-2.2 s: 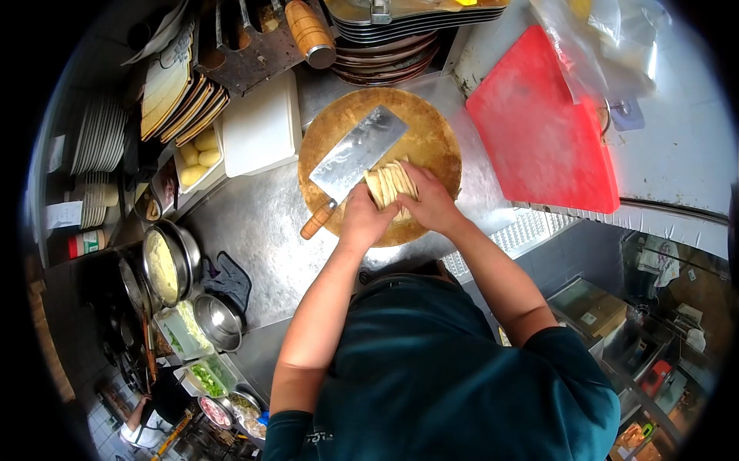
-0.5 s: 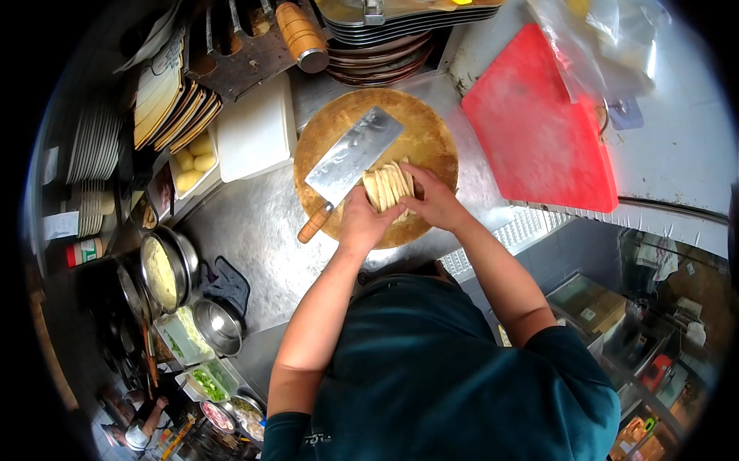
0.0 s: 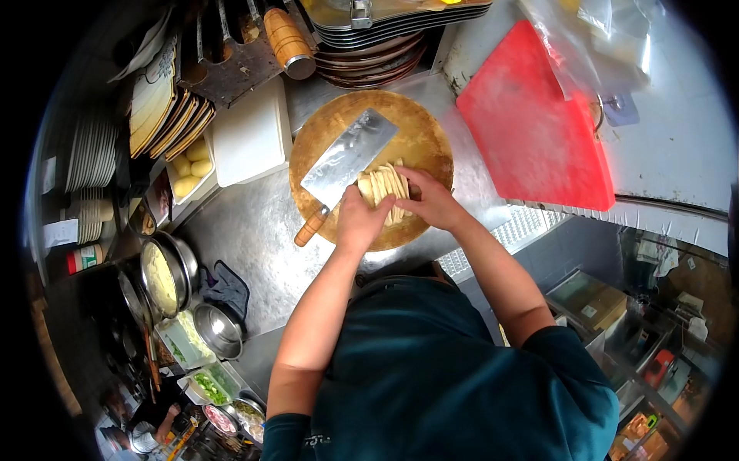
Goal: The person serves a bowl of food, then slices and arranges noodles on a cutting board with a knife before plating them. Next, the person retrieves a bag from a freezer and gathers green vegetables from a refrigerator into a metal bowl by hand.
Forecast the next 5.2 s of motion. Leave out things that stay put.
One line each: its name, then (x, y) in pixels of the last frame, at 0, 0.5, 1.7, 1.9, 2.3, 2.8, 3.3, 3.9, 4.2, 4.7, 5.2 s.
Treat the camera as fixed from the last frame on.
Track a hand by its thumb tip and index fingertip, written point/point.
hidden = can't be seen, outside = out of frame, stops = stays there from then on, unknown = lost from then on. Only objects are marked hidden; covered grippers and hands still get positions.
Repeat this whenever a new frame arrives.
cleaver with wooden handle: (343, 167) (343, 167) (343, 167) (343, 167) (343, 167) (343, 167) (343, 167) (343, 167) (343, 167) (342, 164) (334, 181)
left hand: (387, 198)/(365, 194) (391, 196)/(364, 193) (384, 197)/(357, 196) (391, 198)/(362, 196) (391, 192)/(366, 193) (356, 186)/(380, 194) (374, 209)/(373, 214) (373, 213)/(372, 216) (377, 210)/(373, 215) (340, 219)/(333, 192) (319, 231)/(315, 233)
right hand: (399, 203)/(398, 169) (401, 206)/(398, 169) (420, 205)/(421, 175) (408, 208)/(405, 179) (405, 207)/(407, 180) (383, 233)/(407, 186) (386, 222)/(409, 184) (385, 222)/(410, 183) (379, 236)/(409, 182) (391, 217)/(411, 180) (400, 184)/(404, 171)

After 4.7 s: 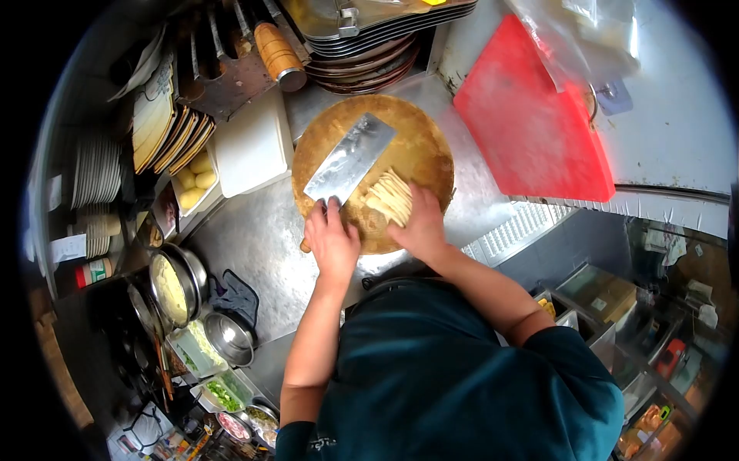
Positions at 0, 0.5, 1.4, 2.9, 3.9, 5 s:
cleaver with wooden handle: (343, 169) (335, 187) (409, 150) (406, 150) (328, 147) (321, 159)
bunch of pale sliced noodle strips: (390, 197) (387, 182) (389, 182) (387, 182) (407, 210) (403, 184)
left hand: (344, 224)/(335, 198) (323, 236)/(319, 239) (379, 234)/(390, 190) (377, 221)/(391, 175) (324, 216)/(313, 184) (393, 205)/(366, 183)
right hand: (393, 220)/(411, 182) (400, 187)/(404, 173) (405, 188)/(430, 167) (402, 196)/(415, 172) (411, 230)/(415, 192) (447, 166)/(420, 156)

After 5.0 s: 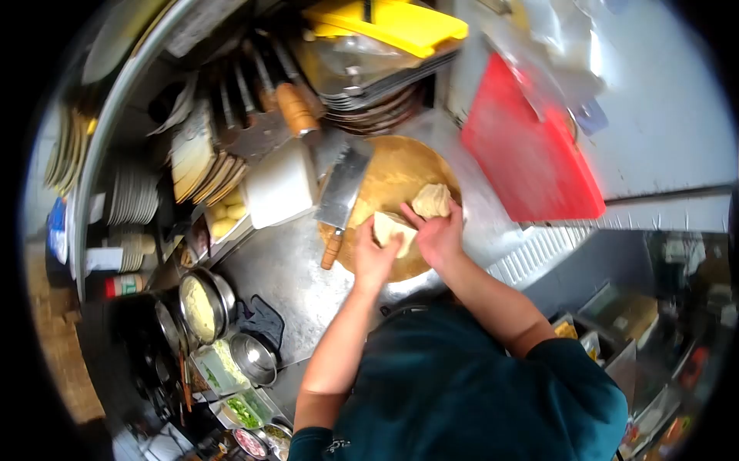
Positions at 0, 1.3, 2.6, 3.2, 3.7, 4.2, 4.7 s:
bunch of pale sliced noodle strips: (413, 217) (401, 260) (364, 345) (399, 287) (414, 265) (474, 271) (422, 223)
white plate with blue rim: hidden hidden hidden hidden (146, 261) (237, 277) (381, 249)
left hand: (405, 237)/(381, 217) (299, 367)/(300, 369) (123, 222)/(116, 208) (108, 197)/(101, 192) (165, 312)/(158, 306) (235, 288)/(232, 294) (378, 293)/(380, 284)
right hand: (451, 199)/(428, 191) (403, 238)/(377, 243) (379, 330)/(352, 325) (419, 264)/(389, 260) (435, 245)/(404, 243) (500, 256)/(472, 243) (447, 202)/(418, 192)

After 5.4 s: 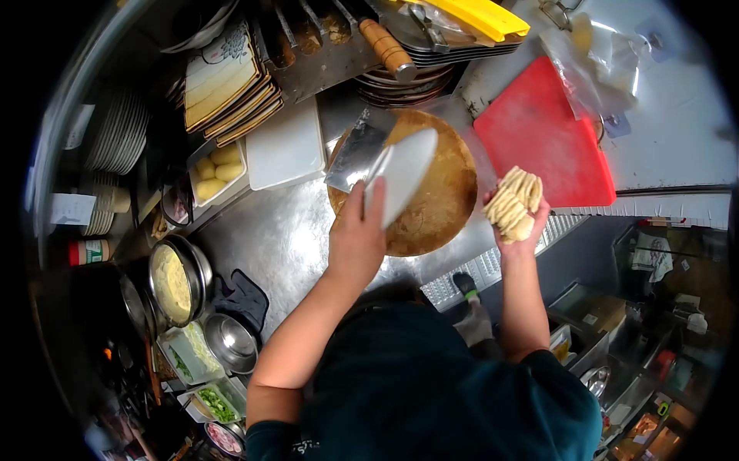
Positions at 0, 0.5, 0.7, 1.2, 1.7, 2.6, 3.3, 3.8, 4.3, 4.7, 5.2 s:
bunch of pale sliced noodle strips: (514, 203) (450, 199) (391, 196) (285, 278) (217, 388) (194, 412) (197, 410) (197, 410) (197, 410) hidden hidden
white plate with blue rim: (400, 179) (407, 207) (393, 214) (287, 275) (216, 395) (195, 416) (198, 413) (198, 413) (198, 413) hidden hidden
white lidded plastic container: (284, 145) (284, 145) (284, 145) (284, 145) (284, 145) (284, 145) (284, 145) (284, 145) (284, 140) (288, 122) hidden
left hand: (379, 219)/(383, 183) (388, 230)/(388, 208) (376, 240)/(377, 221) (293, 302)/(287, 283) (234, 407)/(229, 398) (208, 419)/(208, 418) (222, 401)/(222, 397) (247, 371)/(245, 367) (293, 209)/(287, 178) (293, 148)/(283, 124) (437, 282)/(433, 256)
right hand: (539, 193)/(515, 174) (469, 184)/(459, 173) (393, 199)/(411, 170) (311, 296)/(276, 254) (240, 382)/(203, 360) (241, 386)/(214, 369) (287, 367)/(278, 345) (366, 330)/(374, 304) (480, 287)/(493, 261) (514, 324)/(530, 306) (494, 368)/(510, 359)

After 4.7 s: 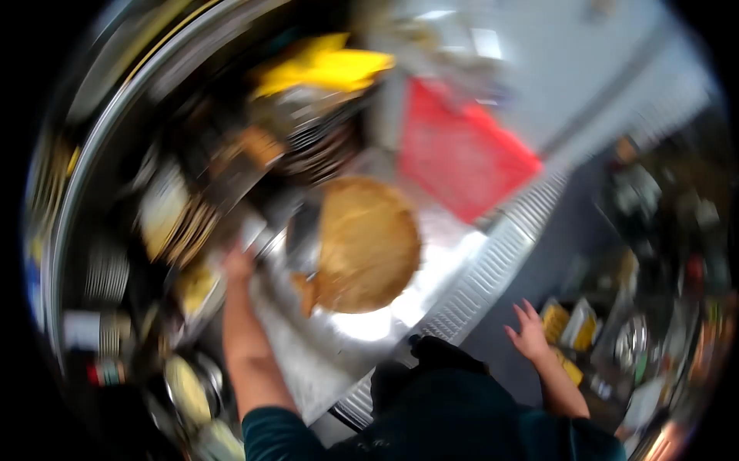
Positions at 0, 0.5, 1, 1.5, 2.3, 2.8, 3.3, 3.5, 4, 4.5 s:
grey freezer door with blue lining: (624, 124) (624, 124) (624, 124) (624, 124) (542, 33) (574, 62) (627, 272) (591, 268) stops
left hand: (251, 250)/(236, 232) (395, 324)/(376, 303) (526, 291)/(535, 272) (599, 162)/(597, 142) (606, 93)/(595, 79) (614, 99)/(611, 99) (648, 261)/(642, 261) (641, 266)/(632, 269) (614, 251)/(599, 252) (600, 233)/(584, 234)
right hand: (508, 330)/(516, 305) (511, 377)/(526, 361) (621, 344)/(606, 342) (632, 342)/(621, 342) (611, 227)/(610, 232) (611, 117)/(606, 110) (628, 67)/(612, 58) (575, 3)/outside outside outside

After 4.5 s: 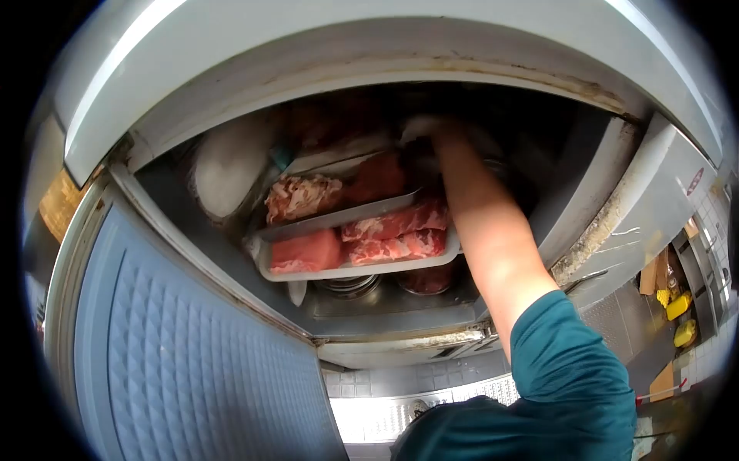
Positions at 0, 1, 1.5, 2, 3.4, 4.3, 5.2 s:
grey freezer door with blue lining: (179, 363) (179, 363) (179, 363) (164, 431) (289, 304) stops
white and yellow food bag: (418, 127) (455, 104) (467, 139) (541, 439) outside (224, 341) (270, 268)
left hand: (264, 411)/(263, 400) (278, 415)/(276, 400) (290, 453)/(284, 435) outside outside (240, 368)/(227, 348) (258, 324)/(256, 301)
right hand: (425, 84)/(416, 85) (444, 65)/(430, 69) (459, 122)/(432, 120) (569, 450)/(521, 448) outside (207, 341)/(214, 332) (298, 443)/(320, 446)

